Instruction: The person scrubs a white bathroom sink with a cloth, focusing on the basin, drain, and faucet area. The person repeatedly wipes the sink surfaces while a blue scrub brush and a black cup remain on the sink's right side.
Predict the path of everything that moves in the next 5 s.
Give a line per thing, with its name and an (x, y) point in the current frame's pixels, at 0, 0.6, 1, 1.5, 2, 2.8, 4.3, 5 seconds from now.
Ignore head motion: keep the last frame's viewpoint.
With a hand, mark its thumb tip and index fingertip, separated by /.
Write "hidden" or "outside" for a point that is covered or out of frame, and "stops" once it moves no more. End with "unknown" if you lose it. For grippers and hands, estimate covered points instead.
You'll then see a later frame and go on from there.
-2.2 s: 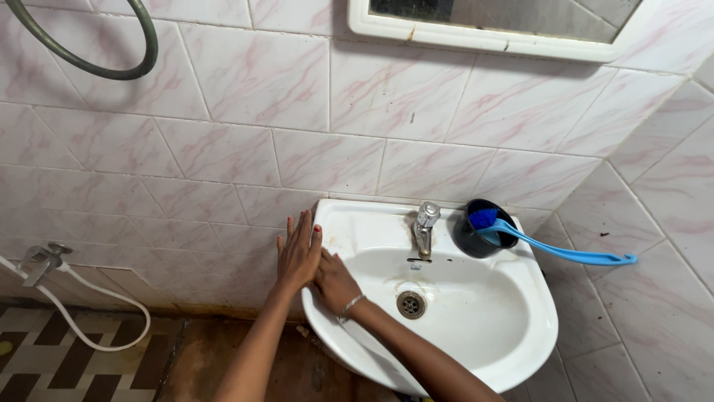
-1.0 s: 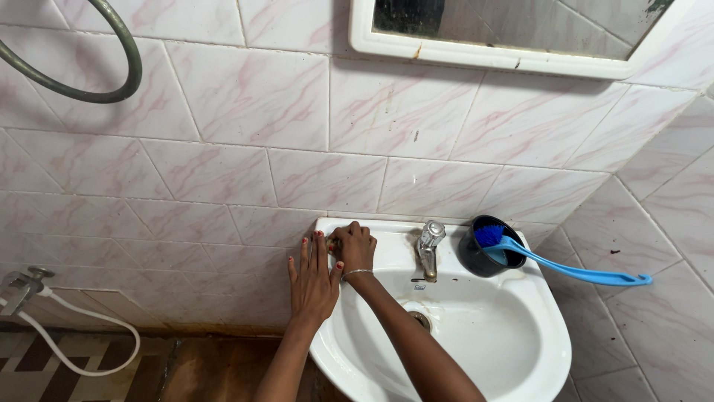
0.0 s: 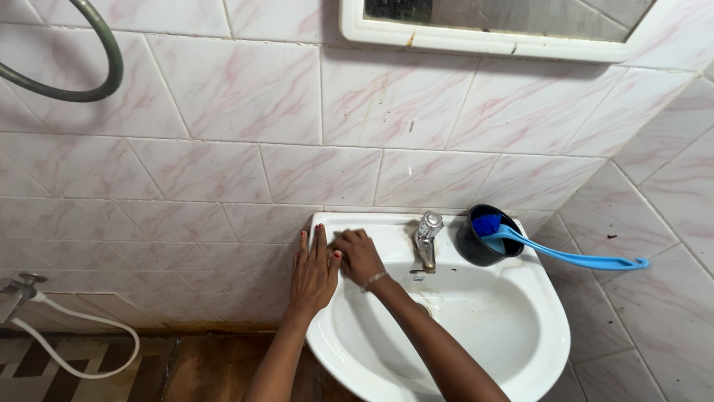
small greenish-brown scrubbing cloth: (338, 239) (349, 327) (390, 287) (443, 282) (344, 319) (406, 375) (426, 347) (465, 339)
left hand: (339, 252)/(319, 227) (344, 251)/(326, 225) (346, 252)/(330, 226) (354, 256)/(334, 225) (361, 256)/(341, 223) (359, 255)/(345, 225) (384, 266)/(357, 227) (385, 267)/(358, 227)
right hand: (336, 256)/(332, 246) (341, 313)/(345, 307) (403, 280)/(414, 277) (445, 279)/(450, 287) (344, 333)/(344, 318) (403, 380)/(400, 372) (427, 355)/(426, 332) (461, 368)/(458, 345)

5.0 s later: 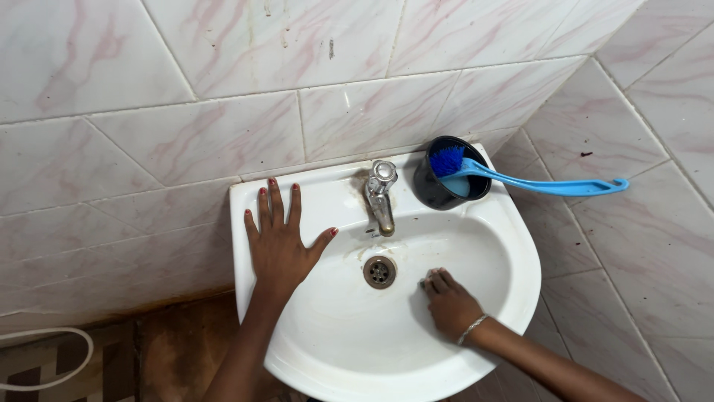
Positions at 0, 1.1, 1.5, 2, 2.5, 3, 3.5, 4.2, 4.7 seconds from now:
small greenish-brown scrubbing cloth: (433, 278) (396, 320) (408, 325) (430, 242) (467, 244) (401, 248) (437, 252) (320, 337) (358, 298)
right hand: (430, 309)/(426, 284) (391, 347)/(402, 348) (414, 347)/(396, 337) (450, 249)/(432, 247) (483, 263)/(465, 248) (407, 276)/(391, 250) (440, 289)/(423, 256) (339, 354)/(309, 330) (370, 328)/(357, 314)

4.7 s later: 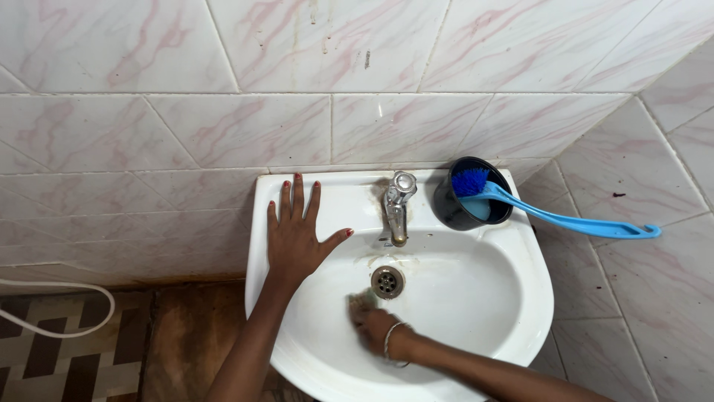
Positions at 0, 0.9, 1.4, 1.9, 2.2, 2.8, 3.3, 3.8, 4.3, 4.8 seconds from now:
small greenish-brown scrubbing cloth: (360, 304) (428, 302) (416, 250) (360, 256) (436, 264) (455, 275) (392, 265) (376, 263) (398, 262) (317, 285)
left hand: (350, 232)/(314, 182) (350, 233)/(313, 182) (346, 227)/(313, 183) (336, 221)/(314, 186) (337, 221)/(316, 185) (353, 242)/(317, 184) stops
right hand: (367, 335)/(357, 319) (439, 316)/(412, 305) (421, 266)/(416, 259) (381, 269)/(364, 264) (456, 274)/(438, 265) (474, 304)/(463, 295) (405, 279)/(390, 265) (385, 272)/(376, 262) (413, 274)/(401, 263) (329, 298)/(319, 286)

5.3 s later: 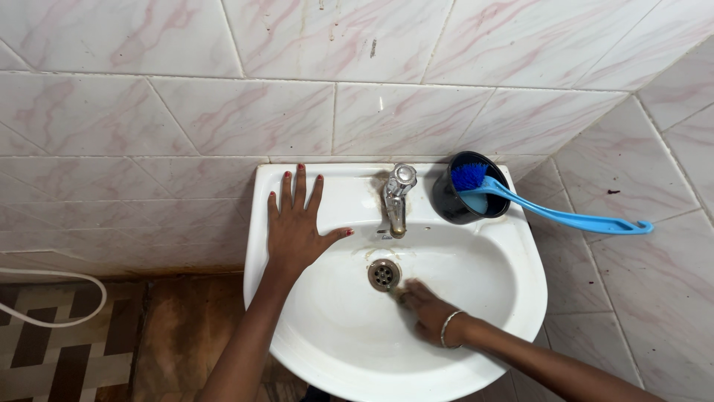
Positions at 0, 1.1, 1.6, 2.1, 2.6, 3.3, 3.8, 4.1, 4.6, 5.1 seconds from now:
small greenish-brown scrubbing cloth: (402, 294) (452, 299) (399, 292) (322, 291) (406, 299) (398, 256) (402, 257) (391, 258) (414, 255) (337, 320)
right hand: (412, 323)/(395, 286) (454, 331)/(452, 307) (407, 321)/(396, 294) (341, 322)/(321, 293) (409, 320)/(404, 310) (405, 289)/(394, 260) (418, 281)/(398, 257) (398, 280)/(386, 258) (423, 280)/(411, 258) (362, 338)/(330, 320)

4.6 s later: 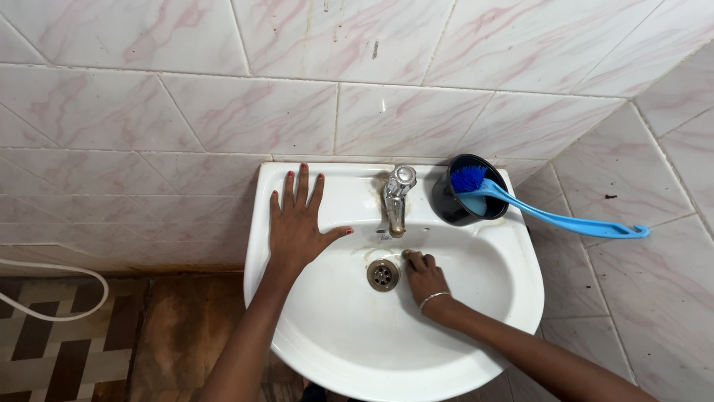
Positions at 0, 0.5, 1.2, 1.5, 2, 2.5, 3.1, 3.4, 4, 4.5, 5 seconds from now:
small greenish-brown scrubbing cloth: (412, 258) (334, 319) (335, 299) (339, 294) (416, 306) (410, 307) (366, 308) (424, 268) (357, 261) (427, 292) (457, 275)
right hand: (420, 282)/(409, 261) (358, 338)/(327, 319) (335, 318)/(324, 300) (330, 305)/(332, 289) (414, 327)/(410, 301) (419, 333)/(402, 308) (377, 331)/(362, 308) (430, 308)/(424, 275) (370, 286)/(347, 266) (424, 313)/(425, 298) (458, 309)/(450, 282)

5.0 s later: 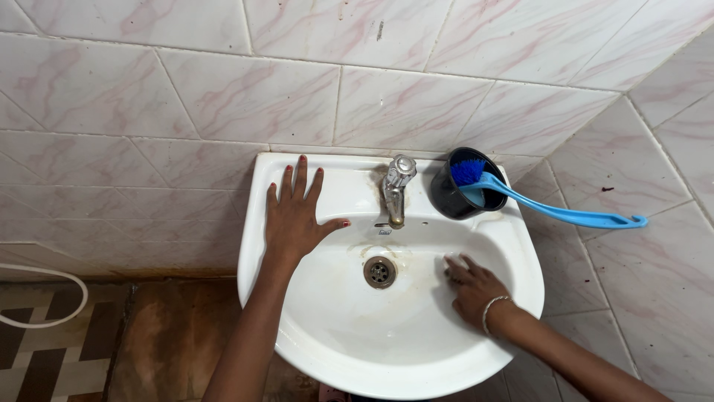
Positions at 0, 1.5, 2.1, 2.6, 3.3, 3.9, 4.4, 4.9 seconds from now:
small greenish-brown scrubbing cloth: (453, 271) (342, 326) (459, 287) (322, 308) (347, 317) (344, 306) (362, 280) (312, 283)
right hand: (455, 305)/(447, 279) (339, 342)/(339, 326) (451, 302)/(455, 300) (326, 329)/(318, 313) (358, 334)/(342, 320) (350, 328)/(343, 319) (370, 319)/(360, 288) (325, 319)/(308, 292)

